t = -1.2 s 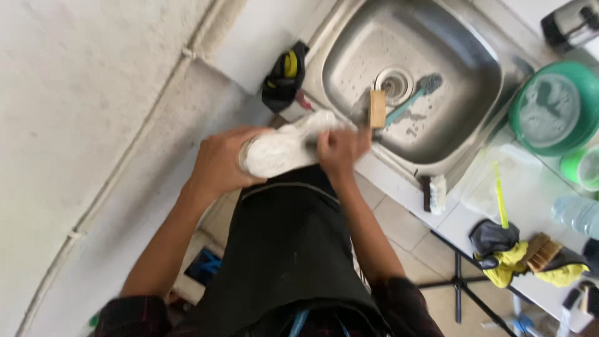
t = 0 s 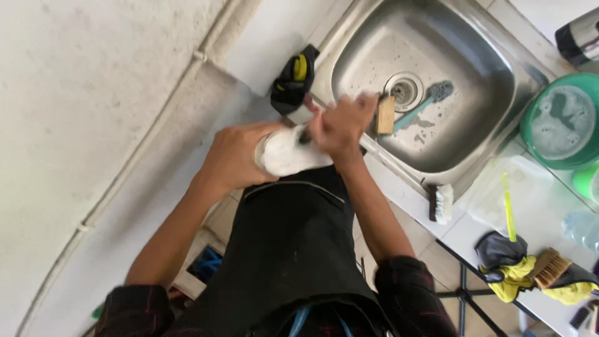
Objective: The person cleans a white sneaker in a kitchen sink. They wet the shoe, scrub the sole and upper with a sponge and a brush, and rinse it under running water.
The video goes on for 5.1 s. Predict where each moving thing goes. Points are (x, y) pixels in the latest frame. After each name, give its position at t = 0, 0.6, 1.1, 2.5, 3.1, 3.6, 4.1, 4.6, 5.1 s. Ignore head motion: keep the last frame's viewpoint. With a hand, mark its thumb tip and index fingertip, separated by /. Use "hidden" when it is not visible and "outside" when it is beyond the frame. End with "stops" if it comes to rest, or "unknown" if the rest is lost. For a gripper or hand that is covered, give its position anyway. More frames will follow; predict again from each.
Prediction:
white sneaker: (298, 150) (296, 144) (297, 145) (306, 161) (321, 156) (331, 146) (324, 150) stops
black-handled scrub brush: (339, 116) (346, 131) (332, 150) (332, 170) (362, 144) (337, 188) (366, 139) (398, 116) (377, 141)
left hand: (280, 180)/(289, 135) (285, 183)/(293, 136) (284, 179)/(293, 141) (293, 208)/(286, 163) (308, 196)/(297, 158) (311, 189)/(301, 153) (304, 195)/(294, 156) (306, 193)/(294, 157) (305, 190)/(292, 152)
right hand: (320, 113)/(329, 131) (310, 140)/(319, 164) (301, 159)/(313, 181) (321, 159)/(317, 176) (354, 140)/(351, 152) (320, 178)/(320, 191) (353, 130)/(361, 143) (377, 104)/(384, 116) (359, 132)/(358, 145)

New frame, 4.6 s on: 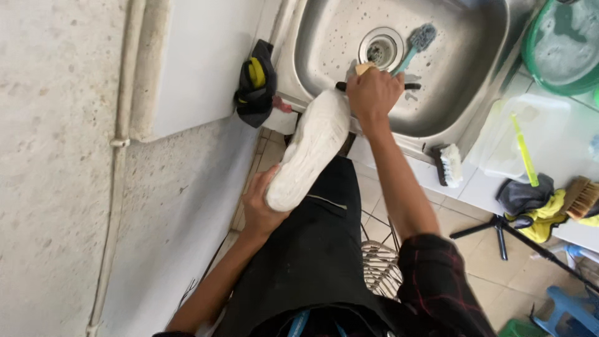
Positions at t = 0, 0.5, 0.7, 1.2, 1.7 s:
black-handled scrub brush: (377, 86) (361, 123) (382, 98) (359, 158) (346, 197)
right hand: (351, 80)/(362, 91) (339, 119)/(342, 132) (364, 87)/(363, 100) (339, 148)/(340, 162) (321, 191)/(326, 204)

